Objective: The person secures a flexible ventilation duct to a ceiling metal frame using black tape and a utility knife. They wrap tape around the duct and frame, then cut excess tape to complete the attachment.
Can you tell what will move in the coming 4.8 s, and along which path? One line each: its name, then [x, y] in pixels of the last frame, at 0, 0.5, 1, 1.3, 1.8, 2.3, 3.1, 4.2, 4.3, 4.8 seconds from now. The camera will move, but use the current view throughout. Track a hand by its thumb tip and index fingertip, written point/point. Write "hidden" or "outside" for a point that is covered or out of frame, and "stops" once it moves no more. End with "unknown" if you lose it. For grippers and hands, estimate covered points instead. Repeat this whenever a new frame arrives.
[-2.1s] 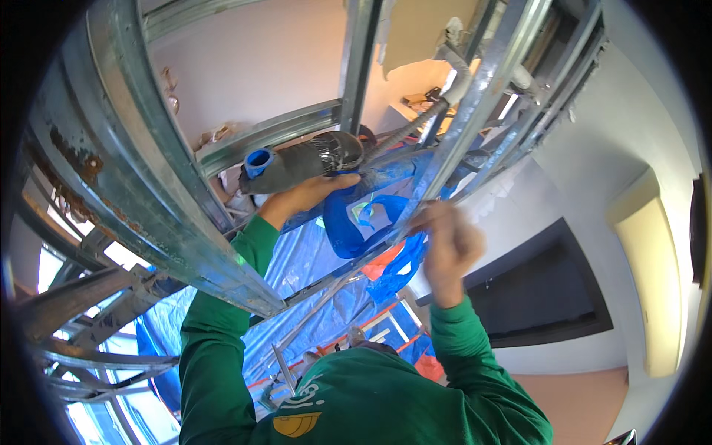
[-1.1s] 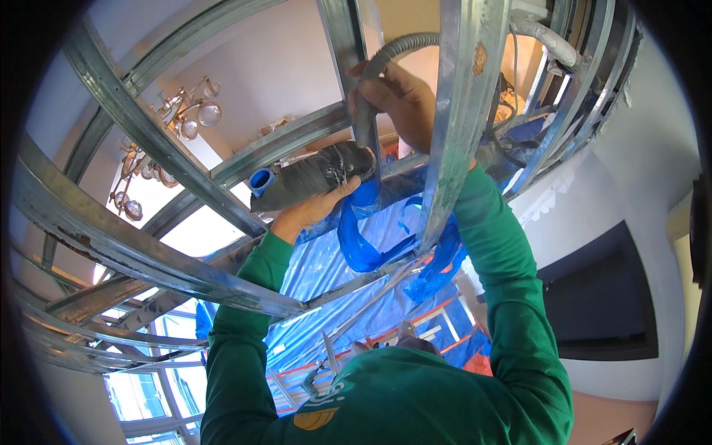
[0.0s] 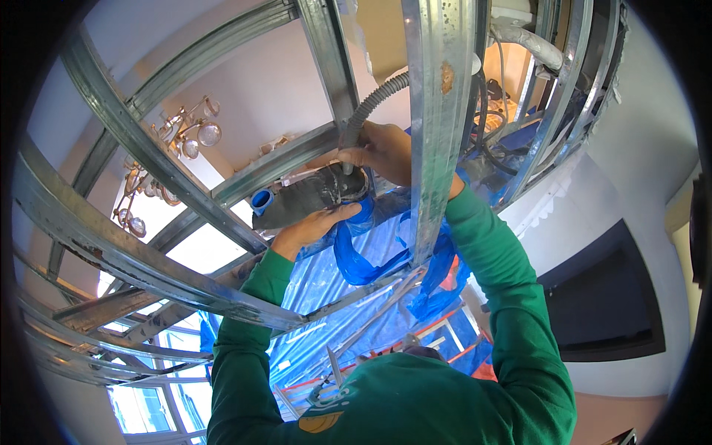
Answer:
gray corrugated flexible hose: [370, 103] [370, 105] [365, 102] [365, 99] [366, 99] [369, 99] [397, 164] [403, 204] stops
left hand: [353, 209]/[358, 199] [361, 208]/[365, 198] [361, 208]/[364, 200] [354, 211]/[360, 193] [354, 208]/[355, 190] [360, 206]/[360, 197] [344, 216]/[337, 195] [317, 243]/[306, 210] [321, 239]/[306, 206] [319, 234]/[302, 201]
right hand: [340, 157]/[344, 145] [347, 153]/[351, 147] [342, 155]/[347, 146] [338, 160]/[344, 140] [337, 153]/[340, 136] [344, 149]/[351, 145] [393, 191]/[388, 173] [431, 223]/[432, 215] [435, 220]/[436, 212] [448, 218]/[444, 205]

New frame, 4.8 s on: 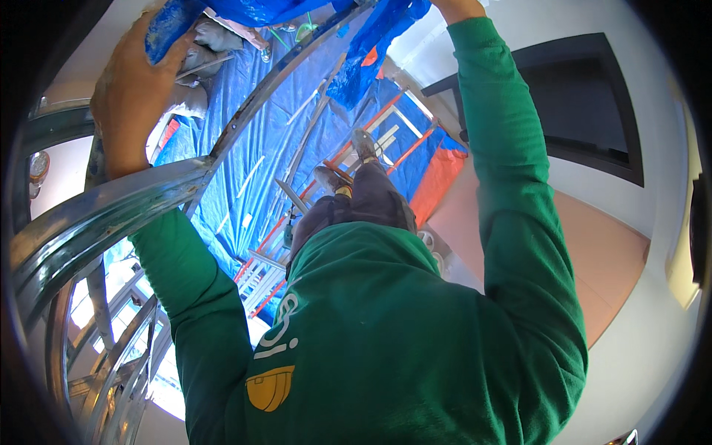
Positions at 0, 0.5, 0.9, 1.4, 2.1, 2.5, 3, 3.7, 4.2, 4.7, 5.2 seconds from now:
left hand: [186, 36]/[150, 17] [190, 32]/[157, 14] [189, 36]/[159, 11] [189, 53]/[156, 29] [135, 71]/[134, 47] [104, 158]/[127, 106] [111, 154]/[136, 105] [144, 141]/[163, 115] [146, 139]/[164, 108] [184, 99]/[187, 83] [194, 81]/[196, 67]

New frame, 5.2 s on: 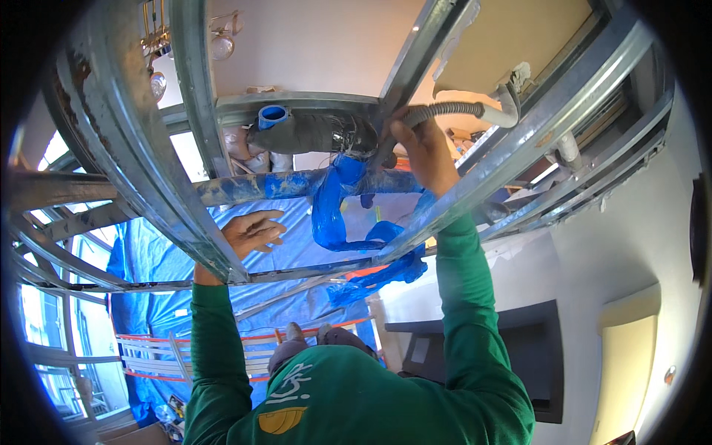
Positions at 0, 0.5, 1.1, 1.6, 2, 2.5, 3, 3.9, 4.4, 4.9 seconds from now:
gray corrugated flexible hose: [425, 112] [419, 119] [421, 157] [424, 158] [435, 166] [446, 168] [448, 182] stops
black foam insulation on blue pipe: [314, 132] [314, 132] [314, 132] [314, 132] [326, 151] [335, 149] [332, 149] [327, 159] [326, 153] [330, 154]
left hand: [276, 229]/[279, 216] [275, 228]/[280, 217] [184, 231]/[187, 216] [344, 174]/[339, 170] [340, 174]/[339, 180] [352, 155]/[344, 147] [341, 146]/[335, 135] [362, 160]/[354, 146] [356, 163]/[346, 138] [352, 168]/[338, 145]
right hand: [393, 125]/[392, 116] [380, 139]/[380, 134] [369, 177]/[372, 151] [354, 180]/[358, 144] [359, 181]/[355, 147] [358, 176]/[359, 141] [363, 172]/[375, 136] [370, 160]/[364, 144] stops

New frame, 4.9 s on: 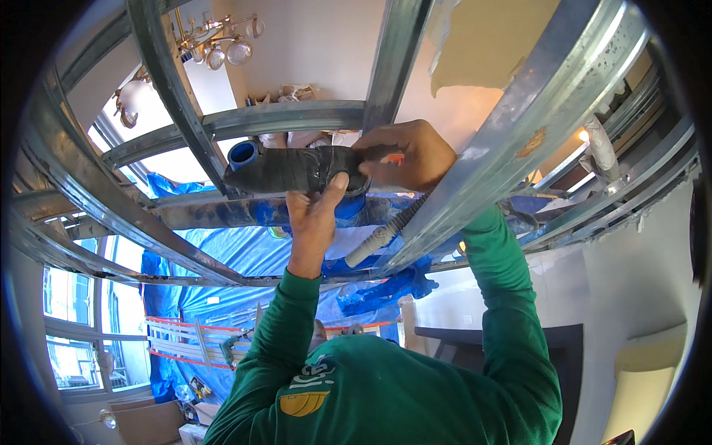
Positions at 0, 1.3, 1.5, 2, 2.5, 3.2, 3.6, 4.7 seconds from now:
left hand: [343, 178]/[329, 153] [337, 182]/[335, 161] [336, 186]/[336, 169] [332, 182]/[331, 162] [335, 182]/[330, 168] [335, 165]/[324, 148] [342, 171]/[332, 152] [331, 165]/[324, 150]
right hand: [367, 166]/[357, 150] [356, 165]/[346, 149] [361, 162]/[353, 150] [358, 163]/[351, 147] [352, 163]/[348, 148] [356, 167]/[353, 148] [355, 165]/[341, 134] [355, 160]/[345, 147]

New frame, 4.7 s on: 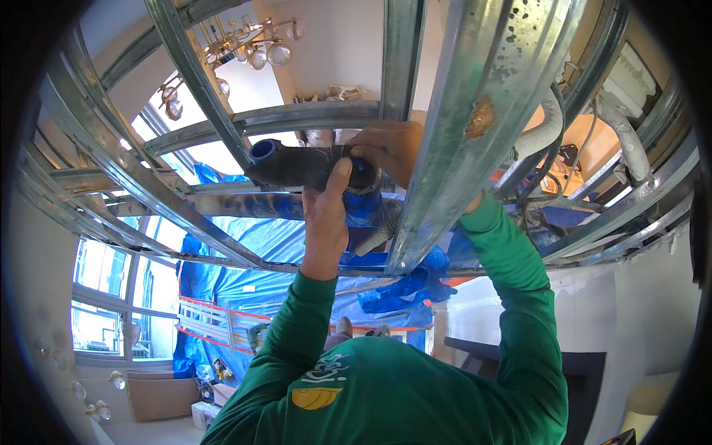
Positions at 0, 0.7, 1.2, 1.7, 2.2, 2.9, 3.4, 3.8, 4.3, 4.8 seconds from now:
black foam insulation on blue pipe: [311, 167] [309, 167] [308, 159] [315, 159] [312, 152] stops
left hand: [347, 161]/[343, 147] [358, 184]/[348, 162] [367, 185]/[360, 156] [376, 194]/[360, 156] [369, 198]/[359, 176] [355, 200]/[360, 178] [372, 204]/[359, 177] [364, 197]/[364, 170] [327, 186]/[332, 171] [327, 187]/[340, 169]
right hand: [370, 157]/[362, 145] [378, 153]/[372, 140] [367, 175]/[384, 154] [396, 169]/[390, 159] [391, 183]/[384, 165] [434, 249]/[436, 243] [438, 250]/[444, 247] [434, 245]/[440, 241] [429, 253]/[435, 247] [417, 196]/[412, 176]

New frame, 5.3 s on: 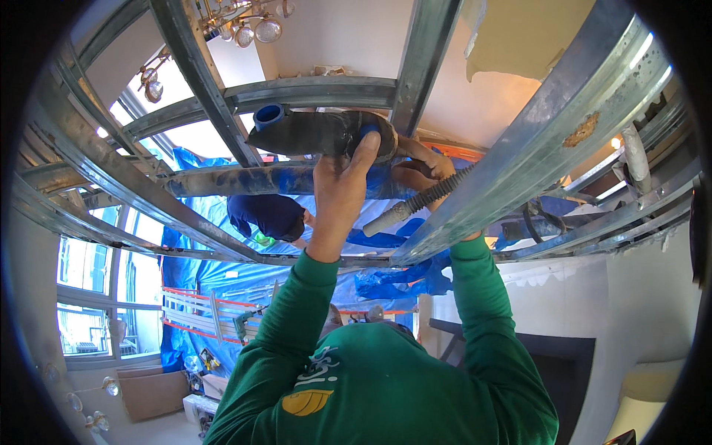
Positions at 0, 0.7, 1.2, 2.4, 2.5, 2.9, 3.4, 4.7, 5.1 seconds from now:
gray corrugated flexible hose: [436, 191] [436, 191] [436, 191] [436, 146] [435, 108] [421, 84] [421, 88] [452, 183] [452, 163]
left hand: [370, 140]/[367, 134] [378, 170]/[366, 141] [381, 180]/[373, 156] [377, 170]/[372, 158] [384, 174]/[374, 161] [377, 178]/[368, 160] [373, 182]/[367, 167] [385, 139]/[391, 135] [407, 185]/[374, 157]
right hand: [398, 171]/[391, 137] [403, 154]/[387, 128] [396, 157]/[384, 137] [402, 153]/[387, 145] [400, 121]/[390, 114] [389, 118]/[386, 100] [384, 126]/[379, 104] [446, 210]/[437, 197] [416, 180]/[414, 165]

